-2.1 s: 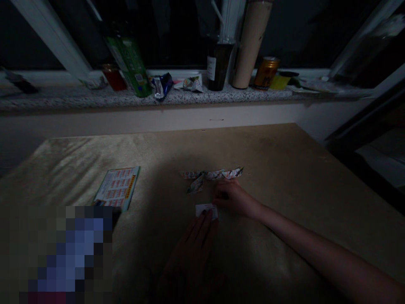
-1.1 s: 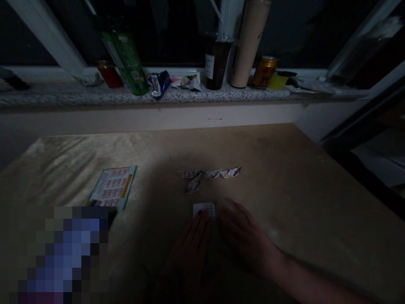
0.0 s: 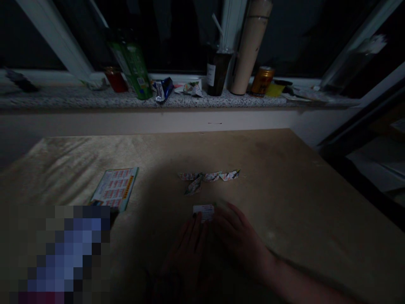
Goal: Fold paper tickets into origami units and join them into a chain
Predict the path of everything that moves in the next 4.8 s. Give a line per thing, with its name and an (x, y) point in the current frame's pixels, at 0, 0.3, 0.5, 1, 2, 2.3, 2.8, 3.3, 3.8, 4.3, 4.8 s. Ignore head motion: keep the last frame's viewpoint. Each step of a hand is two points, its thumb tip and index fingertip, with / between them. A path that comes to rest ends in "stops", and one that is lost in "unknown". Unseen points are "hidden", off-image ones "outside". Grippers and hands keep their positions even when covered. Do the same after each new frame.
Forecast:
white and green paper ticket: (204, 213) (203, 213) (203, 213) (213, 219) (214, 217) (213, 220) (212, 221) (213, 221) (209, 220) (209, 219) (204, 216)
left hand: (214, 266)/(207, 225) (204, 249)/(206, 220) (201, 245)/(203, 221) (207, 257)/(214, 233) (209, 265)/(220, 237) (205, 259)/(213, 230) (207, 250)/(217, 228) (206, 245)/(208, 226) (204, 256)/(206, 226) (205, 275)/(210, 233) (209, 280)/(210, 231)
right hand: (213, 238)/(206, 228) (216, 235)/(208, 225) (217, 235)/(209, 225) (219, 232)/(217, 234) (218, 239)/(210, 233) (218, 242)/(209, 232) (220, 240)/(212, 231) (220, 240)/(209, 226) (222, 240)/(210, 226) (226, 238)/(215, 223) (208, 220)/(215, 213)

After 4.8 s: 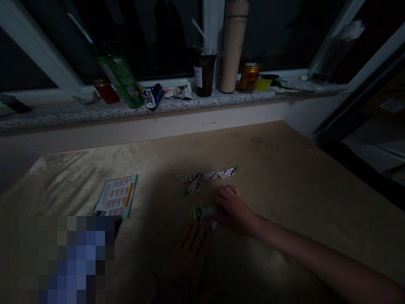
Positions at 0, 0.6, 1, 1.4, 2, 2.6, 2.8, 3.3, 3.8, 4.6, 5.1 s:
left hand: (217, 276)/(213, 229) (215, 268)/(213, 229) (216, 270)/(214, 228) (217, 274)/(213, 230) (216, 277)/(214, 231) (217, 280)/(214, 232) (215, 277)/(213, 237) (213, 276)/(213, 233) (216, 276)/(214, 230) (218, 278)/(216, 230) (218, 281)/(216, 230)
right hand: (210, 218)/(217, 210) (207, 209)/(211, 207) (210, 210)/(209, 208) (209, 211)/(208, 208) (208, 211)/(207, 208) (224, 259)/(211, 229) (225, 262)/(210, 232) (226, 257)/(210, 235) (228, 243)/(214, 225) (230, 232)/(220, 216) unknown

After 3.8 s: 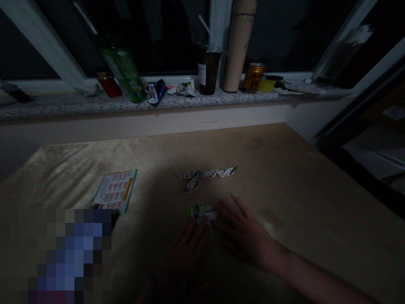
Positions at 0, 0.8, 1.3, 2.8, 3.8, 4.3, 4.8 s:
right hand: (224, 241)/(211, 223) (227, 231)/(217, 214) unknown

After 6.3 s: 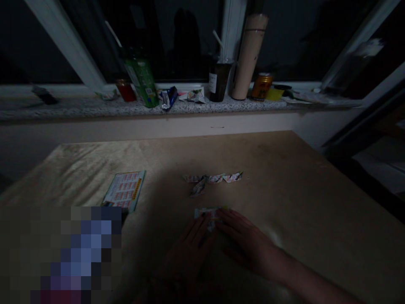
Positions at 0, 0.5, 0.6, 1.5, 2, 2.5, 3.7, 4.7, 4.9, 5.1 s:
left hand: (220, 282)/(218, 229) (215, 272)/(217, 230) (215, 278)/(217, 230) (214, 278)/(216, 232) (215, 281)/(216, 231) (216, 282)/(217, 230) (216, 282)/(217, 231) (212, 255)/(206, 216) (209, 256)/(202, 218) (208, 257)/(199, 219)
right hand: (229, 249)/(215, 225) (228, 247)/(215, 224) (228, 247)/(215, 224) (216, 244)/(208, 217) (219, 239)/(208, 216) (225, 234)/(215, 216) (235, 228)/(224, 215) (222, 242)/(211, 216) stops

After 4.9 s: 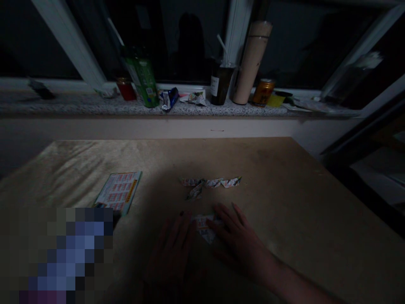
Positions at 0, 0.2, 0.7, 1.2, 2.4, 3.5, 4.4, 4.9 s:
white and green paper ticket: (206, 226) (205, 227) (204, 227) (209, 228) (205, 229) (212, 231) (218, 225) (219, 221)
left hand: (204, 266)/(198, 224) (203, 266)/(194, 225) (203, 261)/(193, 221) (208, 270)/(208, 225) (209, 272)/(197, 227) (205, 249)/(212, 240) (208, 230)/(215, 216) (212, 236)/(217, 220)
right hand: (219, 251)/(208, 223) (219, 249)/(208, 224) (220, 246)/(208, 223) (225, 237)/(215, 221) (222, 242)/(210, 222) (224, 239)/(210, 221) (229, 224)/(227, 225) (226, 223)/(222, 217)

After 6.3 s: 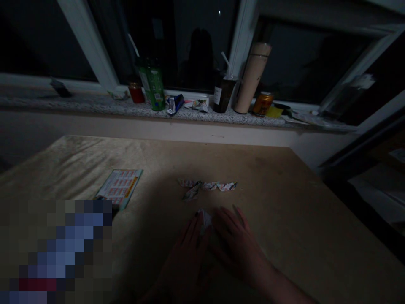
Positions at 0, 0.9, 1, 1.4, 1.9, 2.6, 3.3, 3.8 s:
left hand: (215, 265)/(212, 227) (209, 259)/(214, 224) (210, 259)/(215, 224) (211, 258)/(215, 224) (192, 227)/(188, 200) (201, 221)/(203, 231) (204, 225)/(205, 234) (204, 227)/(204, 236)
right hand: (217, 246)/(211, 222) (218, 230)/(209, 218) (218, 230)/(209, 218) (218, 230)/(210, 220) (223, 222)/(218, 223) (217, 218)/(215, 217) (225, 214)/(222, 233) (219, 223)/(210, 232)

